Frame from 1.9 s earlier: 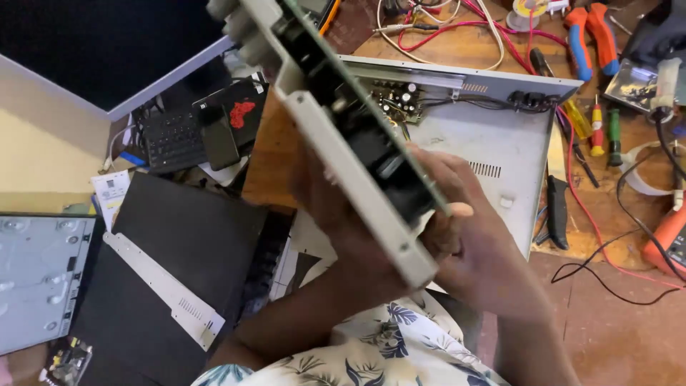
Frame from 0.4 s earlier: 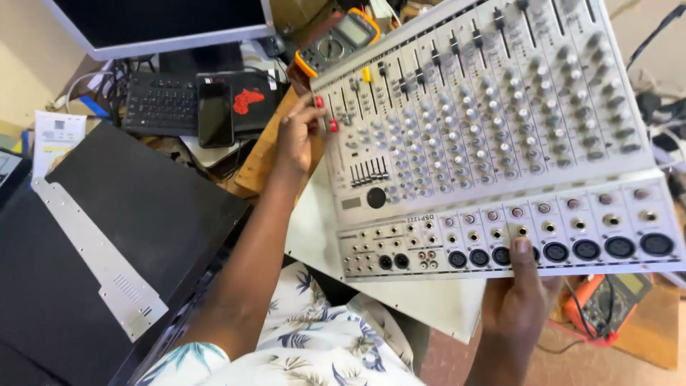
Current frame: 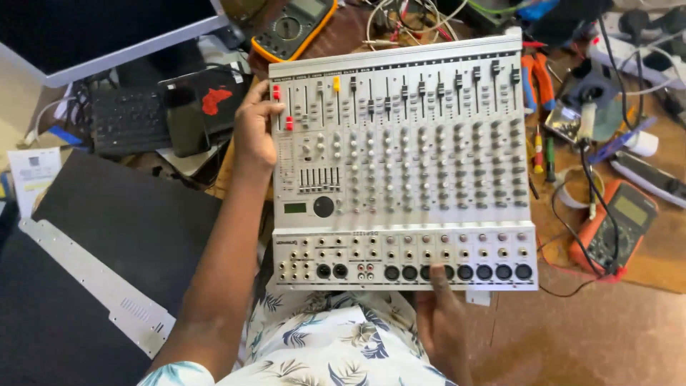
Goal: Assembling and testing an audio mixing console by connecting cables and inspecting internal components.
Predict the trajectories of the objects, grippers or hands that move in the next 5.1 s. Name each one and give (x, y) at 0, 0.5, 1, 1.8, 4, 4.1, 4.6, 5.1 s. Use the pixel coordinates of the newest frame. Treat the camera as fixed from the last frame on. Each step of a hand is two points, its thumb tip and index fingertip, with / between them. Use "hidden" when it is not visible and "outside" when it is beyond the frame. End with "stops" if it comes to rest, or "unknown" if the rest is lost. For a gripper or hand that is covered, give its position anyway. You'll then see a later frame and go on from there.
silver audio mixing console: (399, 166) (384, 177) (377, 174) (388, 186) (394, 169) (394, 163) (401, 161) (393, 187)
left hand: (282, 108)/(279, 80) (284, 100)/(286, 70) (280, 97)/(279, 71) (296, 122)/(300, 119) (400, 46)/(395, 50) (417, 46)/(389, 63) (369, 26)/(357, 25) (299, 148)/(297, 153)
right hand: (431, 282)/(432, 275) (407, 287)/(401, 302) (493, 211)/(489, 202) (488, 217)/(485, 211) (413, 311)/(397, 321) (408, 305)/(403, 300) (445, 273)/(428, 272) (505, 169)/(498, 186)

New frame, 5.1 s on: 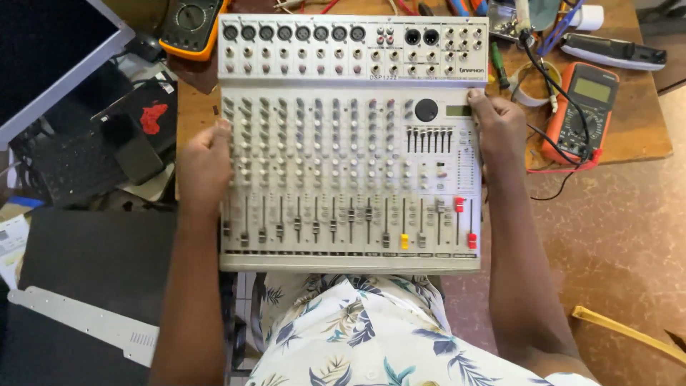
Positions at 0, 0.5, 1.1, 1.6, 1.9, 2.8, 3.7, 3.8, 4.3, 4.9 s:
silver audio mixing console: (352, 145) (355, 144) (351, 141) (349, 141) (351, 144) (357, 140) (354, 139) (356, 139) (369, 142) (357, 134)
left hand: (232, 125)/(237, 132) (230, 117)/(237, 119) (231, 116)/(228, 119) (234, 120)/(237, 122) (230, 126)/(240, 136) (215, 155)/(214, 148) (235, 190)/(223, 173) (236, 193)/(223, 178) (237, 192)/(222, 179) (229, 194)/(220, 183)
right hand: (472, 96)/(468, 118) (480, 100)/(478, 127) (477, 104)/(476, 119) (476, 103)/(474, 121) (476, 102)/(475, 118) (495, 164)/(492, 155) (462, 203)/(451, 219) (463, 205)/(453, 212) (475, 204)/(469, 225) (426, 138)/(425, 140)

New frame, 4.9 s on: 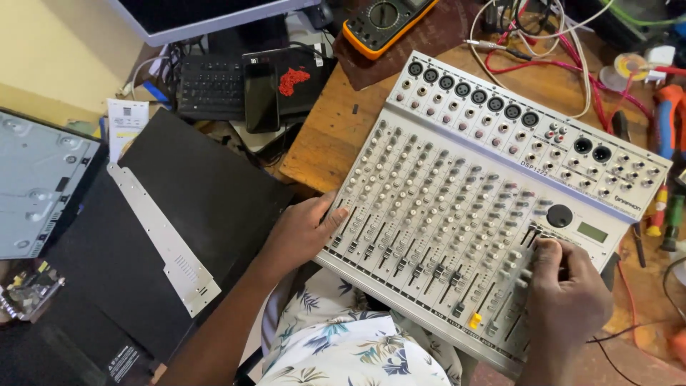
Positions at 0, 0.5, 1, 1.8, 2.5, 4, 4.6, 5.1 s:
silver audio mixing console: (482, 209) (476, 213) (478, 216) (431, 174) (424, 188) (413, 192) (424, 190) (425, 186)
left hand: (346, 209)/(333, 189) (346, 196)/(327, 213) (356, 91)/(348, 70) (343, 118)/(326, 84) (228, 167)/(242, 167) (227, 154)/(238, 156) (288, 83)/(264, 74) (298, 90)/(251, 72)
right hand: (549, 243)/(544, 243) (555, 244)/(550, 244) (575, 227)/(574, 222) (482, 153)/(479, 148) (477, 163)/(469, 152) stops

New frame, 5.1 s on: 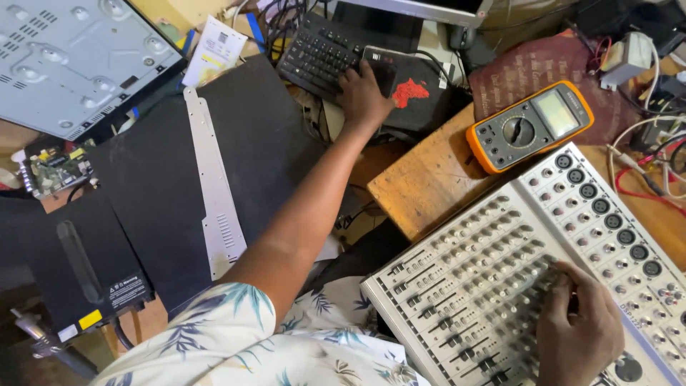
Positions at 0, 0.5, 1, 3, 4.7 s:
silver audio mixing console: (520, 289) (519, 288) (500, 282) stops
black smartphone: (381, 80) (369, 105) (286, 109) (311, 95) hidden
black box with red Africa sticker: (407, 92) (404, 98) (333, 99) (350, 95) (373, 70)
black audio cable with metal plug: (433, 59) (433, 59) (433, 59) (407, 51) (344, 212)
left hand: (397, 99)/(362, 60) (378, 115)/(362, 114) (298, 127)/(297, 114) (321, 102)/(310, 94) (308, 57)/(333, 59)
right hand: (564, 277)/(561, 262) (563, 274)/(560, 259) (571, 217)/(573, 227) outside (411, 286)/(337, 204)

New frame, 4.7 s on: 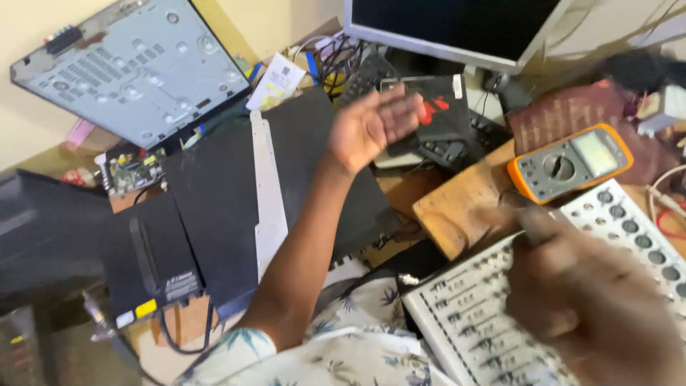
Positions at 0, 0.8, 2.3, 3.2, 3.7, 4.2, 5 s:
black audio cable with metal plug: (472, 231) hidden outside outside outside outside outside
left hand: (384, 97)/(404, 100) (444, 209)/(460, 207) (578, 293)/(598, 292) outside outside outside outside

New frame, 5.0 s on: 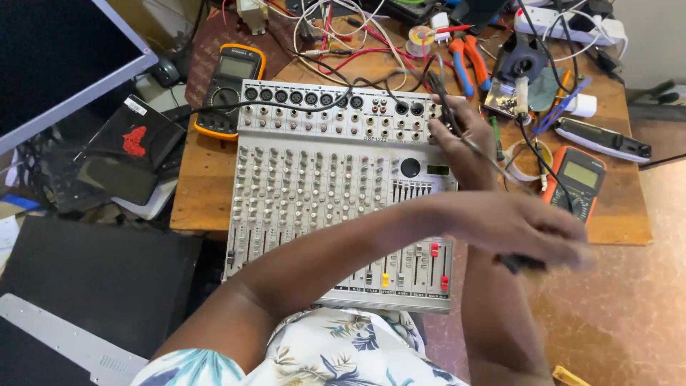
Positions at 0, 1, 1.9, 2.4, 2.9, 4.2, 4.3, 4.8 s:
black power cord with plug: (488, 166) (492, 49) (496, 55) (377, 68) (350, 78) (358, 101) (368, 101) (371, 125)
left hand: (576, 257)/(561, 264) (346, 80)/(352, 63) (372, 62)/(386, 51) (360, 49)/(356, 51) (333, 78)/(341, 63) (358, 89)/(338, 97) (365, 94)/(344, 101) (356, 99)/(345, 99)
right hand: (432, 125)/(434, 104) (662, 113)/(657, 94) outside/(678, 109) (498, 74)/(510, 42) (368, 88)/(363, 78) (361, 130)/(361, 118) (365, 120)/(366, 121) (396, 104)/(397, 128)

